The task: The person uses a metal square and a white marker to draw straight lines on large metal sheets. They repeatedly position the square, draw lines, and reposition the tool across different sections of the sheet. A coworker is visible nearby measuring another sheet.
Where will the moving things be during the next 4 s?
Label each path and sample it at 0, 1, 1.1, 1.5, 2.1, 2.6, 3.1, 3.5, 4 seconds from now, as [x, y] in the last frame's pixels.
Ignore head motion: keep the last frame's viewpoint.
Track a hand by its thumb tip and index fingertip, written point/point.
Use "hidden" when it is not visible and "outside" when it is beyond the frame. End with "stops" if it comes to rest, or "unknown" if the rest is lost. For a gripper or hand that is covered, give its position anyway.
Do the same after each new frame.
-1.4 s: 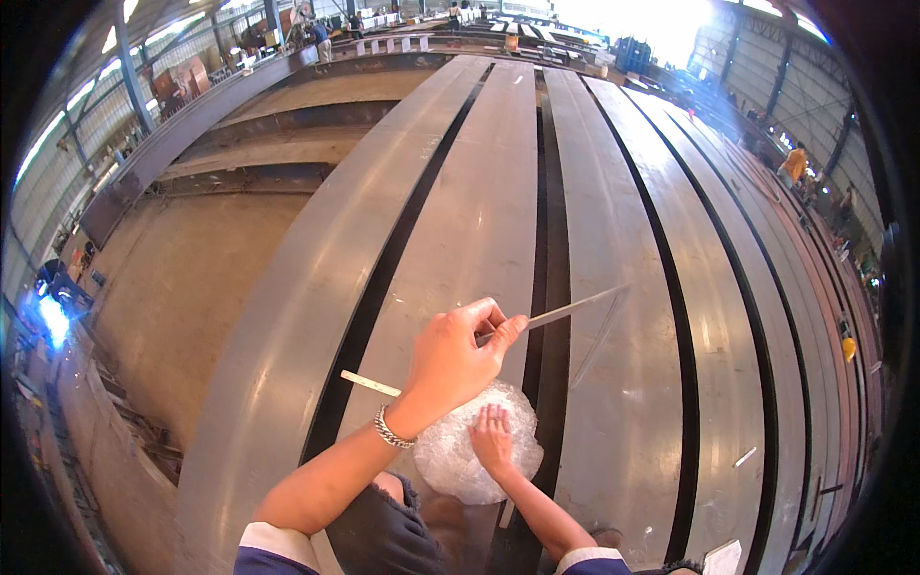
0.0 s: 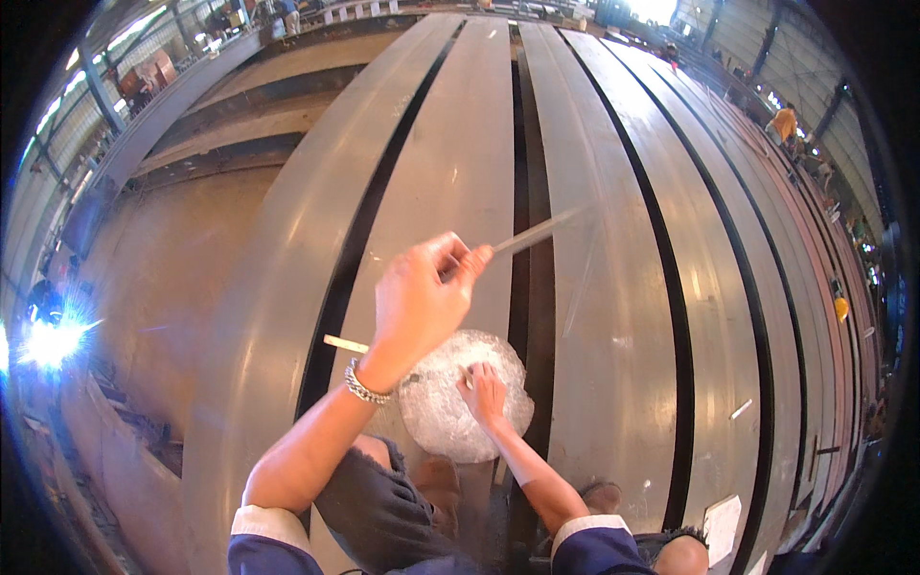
L-shaped metal square: [526, 239] [434, 167] [451, 158] [551, 164] [827, 204] [842, 333] [786, 406] [770, 430] [754, 419]
small white marker: [469, 377] [573, 64] [599, 55] [761, 347] [723, 416] [753, 466] hidden hidden hidden
left hand: [485, 252]/[462, 275] [419, 202]/[419, 229] [407, 203]/[411, 232] [437, 186]/[428, 214] [802, 187]/[784, 195] [827, 289]/[813, 295] [788, 354]/[775, 358] [753, 394]/[748, 390] [732, 391]/[727, 388]
right hand: [464, 376]/[472, 372] [570, 138]/[607, 94] [586, 96]/[615, 55] [756, 358]/[766, 342] [723, 419]/[725, 414] [752, 469]/[748, 469] [712, 514]/[701, 519] [731, 533]/[725, 538] [735, 517]/[733, 528]

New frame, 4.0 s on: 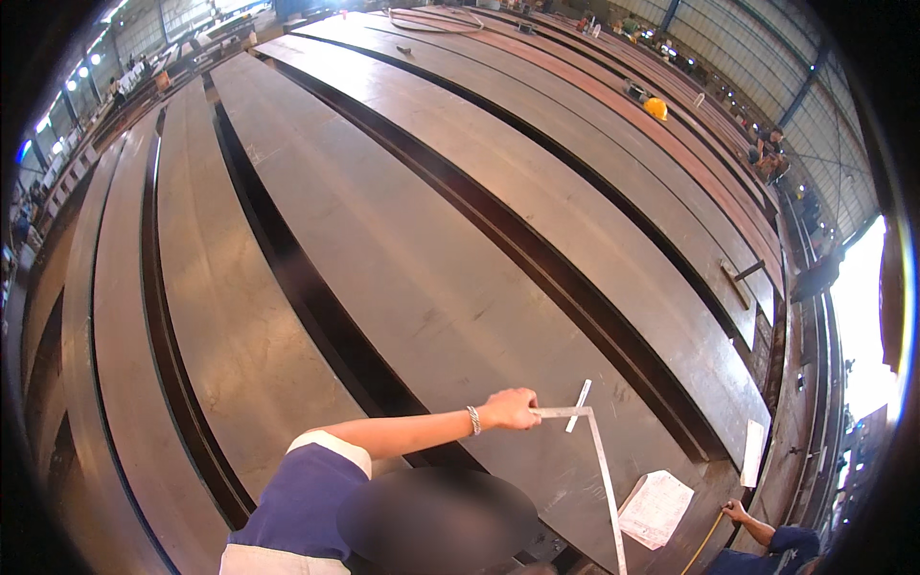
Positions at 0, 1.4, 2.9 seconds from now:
L-shaped metal square: [597, 438] [573, 313] [697, 438]
left hand: [538, 421]/[531, 414] [508, 341]/[485, 330] [712, 397]/[703, 380]
right hand: outside [573, 466]/[592, 465] [615, 481]/[603, 479]

